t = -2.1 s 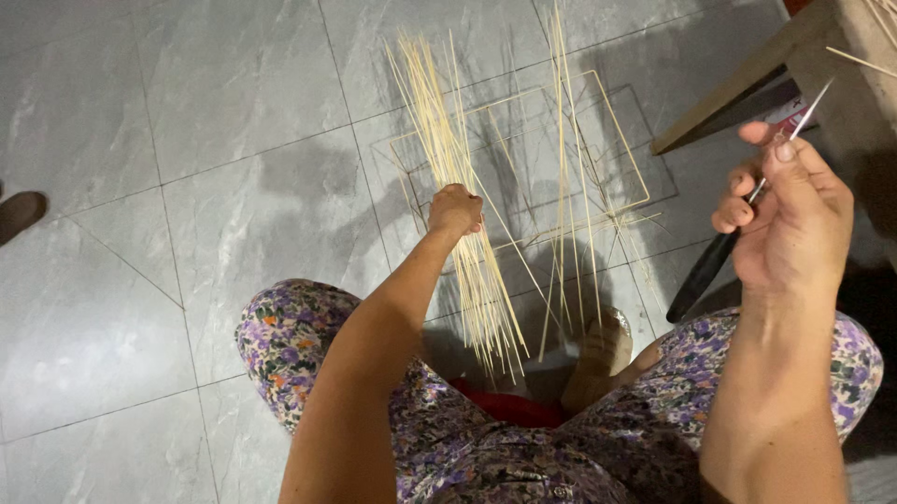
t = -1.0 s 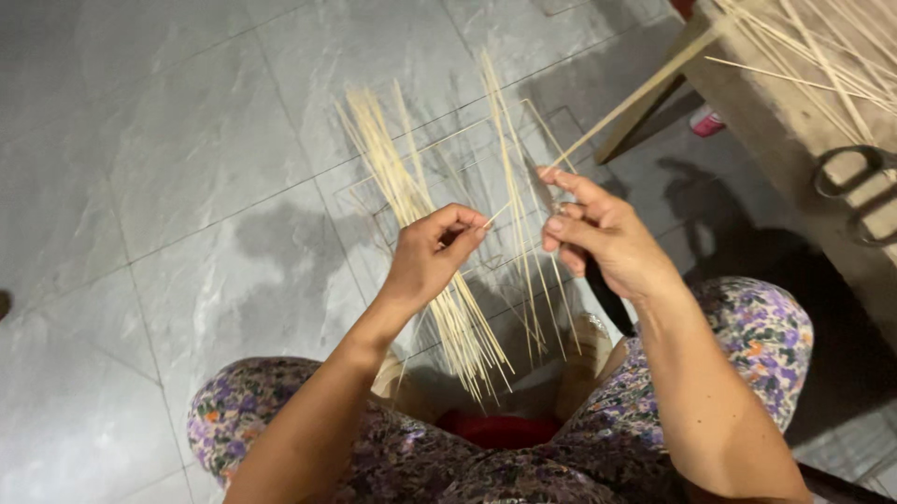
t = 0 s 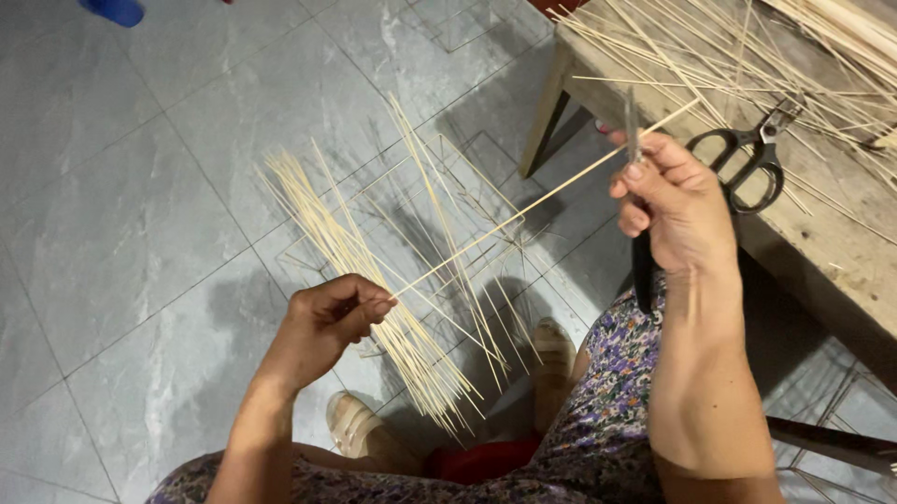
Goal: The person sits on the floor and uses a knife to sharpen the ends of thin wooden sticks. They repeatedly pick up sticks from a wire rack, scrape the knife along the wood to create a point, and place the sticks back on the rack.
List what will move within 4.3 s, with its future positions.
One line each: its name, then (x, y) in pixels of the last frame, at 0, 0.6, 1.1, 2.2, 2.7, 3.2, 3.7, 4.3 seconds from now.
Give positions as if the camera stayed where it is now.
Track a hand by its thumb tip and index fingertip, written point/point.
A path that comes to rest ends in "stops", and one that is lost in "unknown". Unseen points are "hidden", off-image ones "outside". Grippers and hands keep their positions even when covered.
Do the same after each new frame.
black-handled knife: (638, 199) (551, 255) (511, 258) (509, 261) (542, 238) (604, 213) (703, 197) (525, 258)
thin wooden stick: (484, 238) (451, 226) (479, 205) (500, 211) (485, 226) (490, 244) (437, 226) (225, 207)
left hand: (386, 307)/(388, 309) (391, 287)/(399, 293) (401, 293)/(413, 298) (419, 288)/(433, 294) (414, 296)/(427, 301) (401, 307)/(415, 314) (361, 296)/(374, 299) (208, 216)/(211, 206)
right hand: (630, 164)/(620, 141) (527, 245)/(506, 194) (489, 249)/(472, 215) (491, 251)/(475, 219) (519, 217)/(507, 202) (594, 182)/(587, 167) (708, 152)/(708, 137) (502, 243)/(485, 204)

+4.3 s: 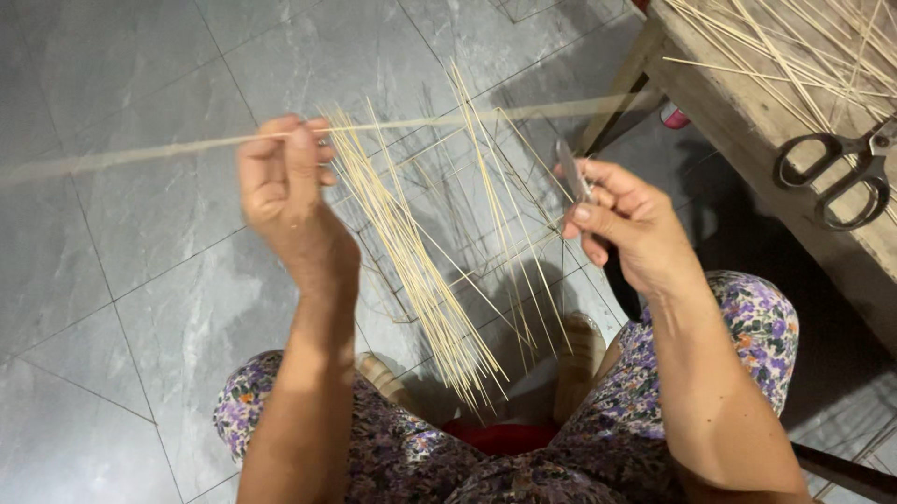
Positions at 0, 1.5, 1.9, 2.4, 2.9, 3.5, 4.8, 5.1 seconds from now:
black-handled knife: (597, 230) (617, 215) (701, 203) (741, 198) (791, 204) (757, 203) (712, 201) (712, 201)
thin wooden stick: (315, 130) (563, 179) (516, 225) (512, 229) (376, 169) (477, 202) hidden hidden
left hand: (299, 135)/(301, 127) (475, 235)/(485, 229) (445, 260)/(456, 256) (424, 263)/(438, 257) (371, 163)/(378, 152) (488, 210)/(485, 207) (436, 231)/(432, 232) (470, 233)/(464, 231)
right hand: (575, 210)/(563, 168) (599, 191)/(590, 158) (699, 167)/(692, 137) (750, 160)/(748, 135) (824, 149)/(827, 137) (764, 160)/(778, 126) (717, 154)/(716, 143) (727, 156)/(723, 146)

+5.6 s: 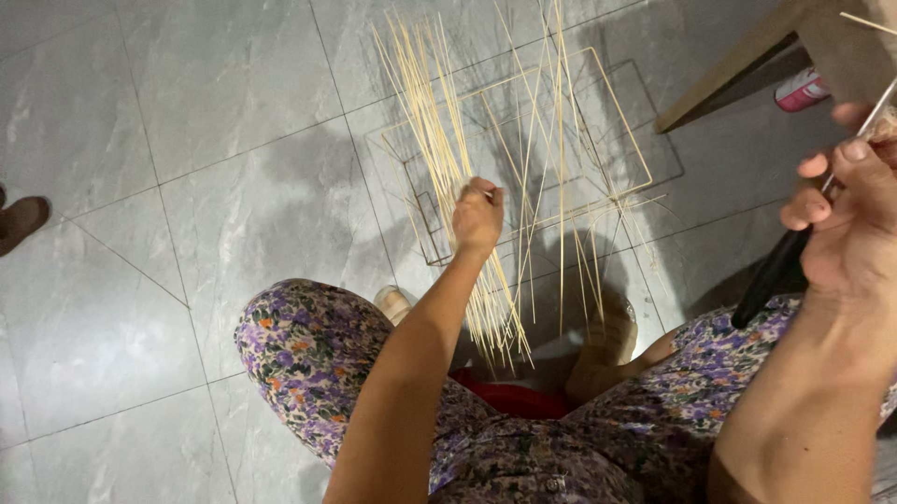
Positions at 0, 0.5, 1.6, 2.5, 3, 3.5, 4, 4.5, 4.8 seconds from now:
black-handled knife: (820, 200) (801, 196) (781, 198) (759, 195) (638, 242) (637, 244) (705, 220) (692, 220) (815, 193)
thin wooden stick: hidden hidden (474, 180) (498, 168) (613, 127) (701, 129) (729, 143) (739, 147) (760, 159)
left hand: (501, 192)/(492, 187) (536, 211)/(516, 199) (489, 189)/(485, 183) (498, 172)/(502, 160) (566, 178)/(576, 178) (593, 205)/(597, 205) (587, 221)/(605, 213) (582, 221)/(596, 212) (560, 227)/(571, 218)
right hand: (843, 148)/(847, 133) (825, 142)/(823, 132) (795, 148)/(797, 130) (768, 144)/(762, 132) (619, 209)/(609, 153) (616, 222)/(608, 181) (690, 188)/(682, 160) (678, 200)/(668, 167) (829, 157)/(821, 131)

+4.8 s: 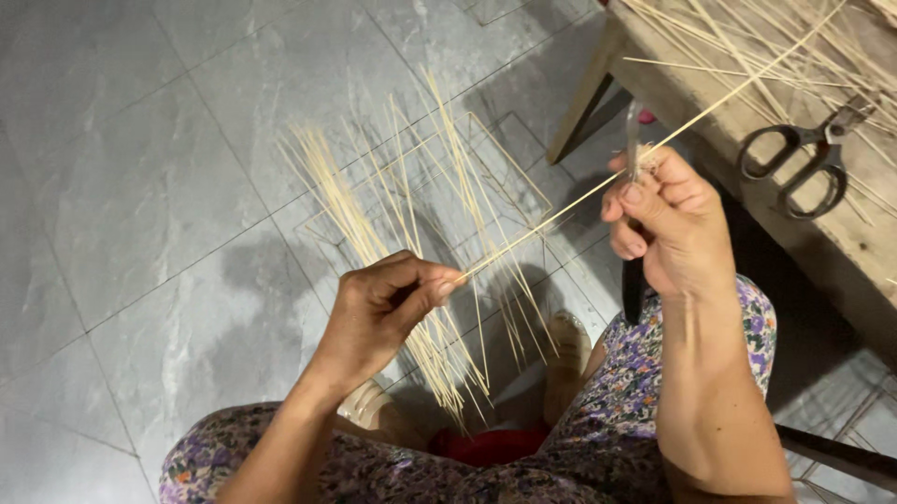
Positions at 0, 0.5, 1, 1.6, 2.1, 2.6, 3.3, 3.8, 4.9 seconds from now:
black-handled knife: (632, 214) (670, 205) (769, 203) (662, 216) (588, 257) (618, 246) (557, 257) (579, 242) (628, 226)
thin wooden stick: (582, 199) (582, 213) (653, 188) (327, 189) (485, 211) (585, 180) (573, 186) (543, 217) (536, 240)
left hand: (448, 288)/(458, 277) (438, 301)/(449, 291) (360, 290)/(374, 282) (379, 194)/(377, 192) (487, 215)/(495, 207) (495, 233)/(495, 213) (488, 252)/(498, 257) (481, 266)/(493, 274) (456, 286)/(469, 295)
right hand: (629, 186)/(620, 166) (665, 173)/(662, 158) (797, 150)/(791, 140) (653, 181)/(646, 153) (569, 237)/(556, 194) (602, 220)/(595, 178) (536, 240)/(525, 208) (562, 223)/(558, 195) (615, 204)/(610, 185)

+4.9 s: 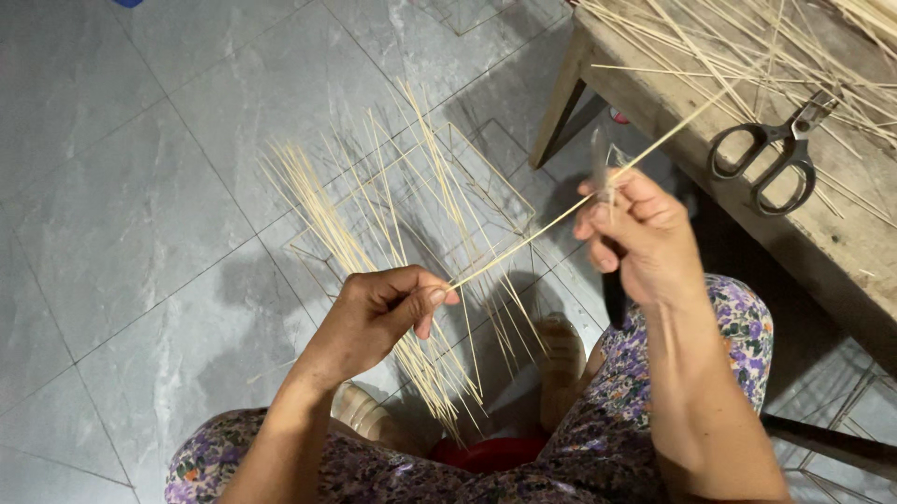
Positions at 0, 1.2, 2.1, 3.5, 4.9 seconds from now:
black-handled knife: (608, 227) (718, 209) (598, 244) (577, 290) (537, 289)
thin wooden stick: (519, 245) (325, 192) (432, 194) hidden hidden
left hand: (442, 295)/(456, 302) (316, 213)/(335, 209) (439, 193)/(439, 190) (563, 357)/(579, 340) (558, 360)/(567, 331)
right hand: (594, 206)/(588, 188) (718, 169)/(724, 163) (576, 214)/(582, 192) (655, 199)/(645, 207) (741, 307)/(772, 269)

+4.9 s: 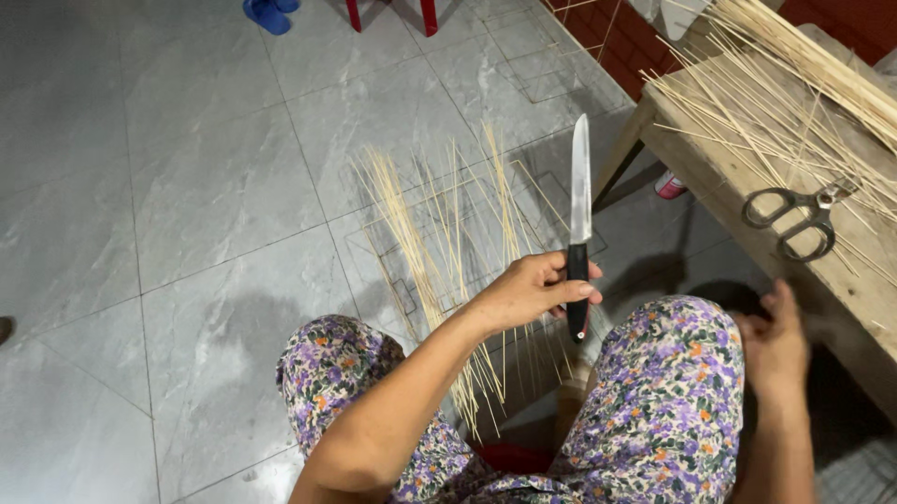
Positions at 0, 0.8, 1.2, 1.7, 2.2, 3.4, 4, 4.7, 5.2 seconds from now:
black-handled knife: (579, 231) (547, 255) (563, 226) (561, 221) (557, 225) (559, 233) (505, 261) (523, 258) (514, 264)
thin wooden stick: hidden hidden hidden (443, 240) (443, 241) (434, 227) (480, 231) (506, 242) (503, 240)
thin wooden stick: hidden hidden hidden hidden (441, 241) (436, 230) (478, 226) (466, 243) (483, 245)
left hand: (586, 288)/(596, 275) (562, 301)/(544, 286) (470, 269)/(470, 264) (450, 256)/(435, 251) (443, 244)/(439, 245) (438, 236)/(434, 231) (473, 210)/(473, 203) (462, 230)/(462, 227) (485, 242)/(480, 238)
right hand: (742, 320)/(772, 290) (531, 244)/(528, 228) (548, 215)/(552, 196) (543, 220)/(547, 203) (540, 222)/(543, 205) (542, 230)/(545, 212) (485, 253)/(486, 252) (504, 249)/(509, 254) (496, 255)/(499, 255)

